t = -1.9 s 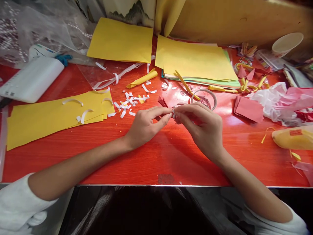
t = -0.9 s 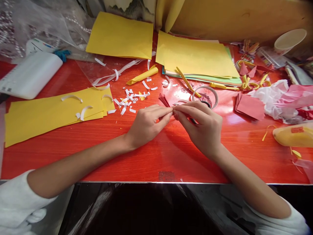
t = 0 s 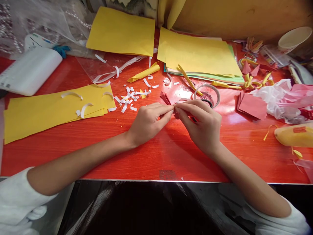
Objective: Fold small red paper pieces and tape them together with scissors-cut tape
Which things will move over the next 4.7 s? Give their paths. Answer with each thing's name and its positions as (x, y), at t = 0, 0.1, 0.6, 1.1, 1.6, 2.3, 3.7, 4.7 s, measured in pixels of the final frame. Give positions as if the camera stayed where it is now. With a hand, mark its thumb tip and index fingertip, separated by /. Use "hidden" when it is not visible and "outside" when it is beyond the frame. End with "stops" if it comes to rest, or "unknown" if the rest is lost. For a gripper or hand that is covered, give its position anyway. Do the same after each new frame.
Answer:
right hand: (180, 109)/(173, 110) (180, 109)/(172, 110) (180, 110)/(174, 110) (181, 109)/(175, 110) (180, 108)/(175, 108) (178, 111)/(179, 110) (177, 114)/(173, 117) (178, 114)/(176, 117)

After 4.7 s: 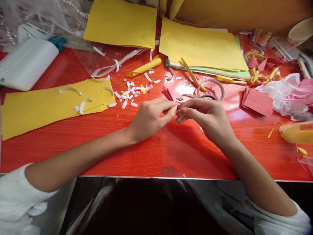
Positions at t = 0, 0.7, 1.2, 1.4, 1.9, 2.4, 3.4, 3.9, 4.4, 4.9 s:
folded red paper piece with tape tabs: (178, 108) (179, 110) (179, 110) (179, 109) (179, 107) (177, 104) (175, 103) (175, 99) (175, 94) (177, 94)
white tape backing strip: hidden hidden hidden hidden hidden (182, 105) (180, 105) (184, 103) (206, 81) hidden
left hand: (175, 109)/(180, 112) (178, 111)/(182, 113) (177, 112)/(181, 114) (176, 110)/(179, 113) (176, 108)/(178, 113) (174, 102)/(176, 108) (174, 99)/(175, 107) (170, 93)/(171, 105) (165, 87)/(166, 98) (167, 87)/(172, 98)
right hand: (181, 110)/(179, 113) (179, 109)/(180, 116) (180, 111)/(181, 117) (182, 112)/(181, 116) (180, 109)/(181, 115) (183, 108)/(183, 113) (182, 110)/(179, 115) (190, 107)/(188, 113) (215, 96)/(210, 101) (196, 101)/(192, 90)

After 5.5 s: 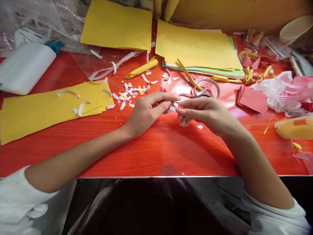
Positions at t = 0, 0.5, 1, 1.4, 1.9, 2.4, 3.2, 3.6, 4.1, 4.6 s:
folded red paper piece with tape tabs: (177, 106) (180, 105) (181, 99) (183, 95) (184, 96) (180, 94) (176, 96) stops
left hand: (170, 102)/(179, 101) (173, 99)/(176, 100) (170, 100)/(172, 96) (172, 104)/(177, 96) (175, 104)/(180, 101) (172, 105)/(177, 102) (171, 109)/(172, 111) (171, 111)/(170, 112) (170, 108)/(171, 111) (171, 108)/(172, 110)
right hand: (182, 111)/(176, 110) (183, 109)/(180, 109) (194, 90)/(175, 90) (183, 100)/(180, 105) (184, 97)/(184, 107) (181, 102)/(176, 107) (177, 107)/(174, 113) (177, 108)/(175, 116) (176, 108)/(173, 114) (178, 108)/(172, 112)

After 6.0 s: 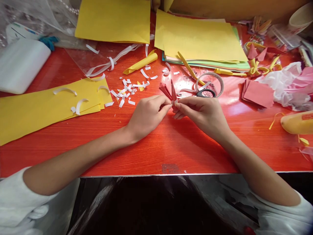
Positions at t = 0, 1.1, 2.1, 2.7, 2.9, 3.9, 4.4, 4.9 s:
folded red paper piece with tape tabs: (174, 94) (183, 99) (179, 101) (179, 99) (178, 98) (173, 98) (175, 108) (178, 111)
left hand: (170, 106)/(172, 110) (176, 106)/(184, 102) (173, 103)/(178, 101) (173, 106)/(173, 105) (173, 107)/(173, 105) (162, 90)/(164, 92) (162, 89)/(163, 91) (174, 103)/(179, 101)
right hand: (177, 105)/(173, 112) (185, 92)/(181, 107) (182, 103)/(172, 107) (178, 104)/(169, 110) (178, 105)/(168, 112) (181, 97)/(175, 105) (183, 100)/(182, 112) (183, 93)/(179, 112)

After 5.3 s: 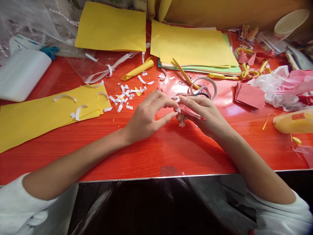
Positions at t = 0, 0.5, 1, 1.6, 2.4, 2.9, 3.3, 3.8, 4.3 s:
folded red paper piece with tape tabs: (189, 112) (178, 105) (178, 105) (174, 106) (173, 107) (174, 103) (171, 104) stops
left hand: (173, 113)/(177, 109) (169, 106)/(170, 101) (169, 110)/(170, 105) (169, 113)/(171, 110) (168, 113)/(171, 111) (169, 108)/(169, 108) (168, 109)/(168, 110) stops
right hand: (181, 95)/(176, 113) (179, 105)/(174, 111) (177, 105)/(173, 113) (173, 110)/(168, 115) (173, 110)/(168, 115) (173, 108)/(168, 115) (171, 111)/(168, 120) stops

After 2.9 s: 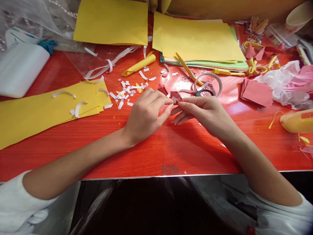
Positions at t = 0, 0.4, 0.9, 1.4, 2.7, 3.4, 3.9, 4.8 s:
folded red paper piece with tape tabs: (178, 99) (174, 101) (173, 101) (172, 102) (173, 102) (176, 98) (174, 103) (176, 90)
left hand: (171, 105)/(172, 105) (170, 105)/(170, 107) (171, 106)/(170, 108) (170, 106)/(170, 108) (167, 106)/(167, 111) (161, 91)/(156, 103) (166, 95)/(167, 102) (161, 87)/(162, 95)
right hand: (176, 104)/(171, 112) (174, 108)/(170, 117) (174, 109)/(170, 118) (174, 110)/(170, 119) (174, 108)/(165, 99) (180, 103)/(172, 88) (179, 107)/(167, 95) (194, 94)/(190, 85)

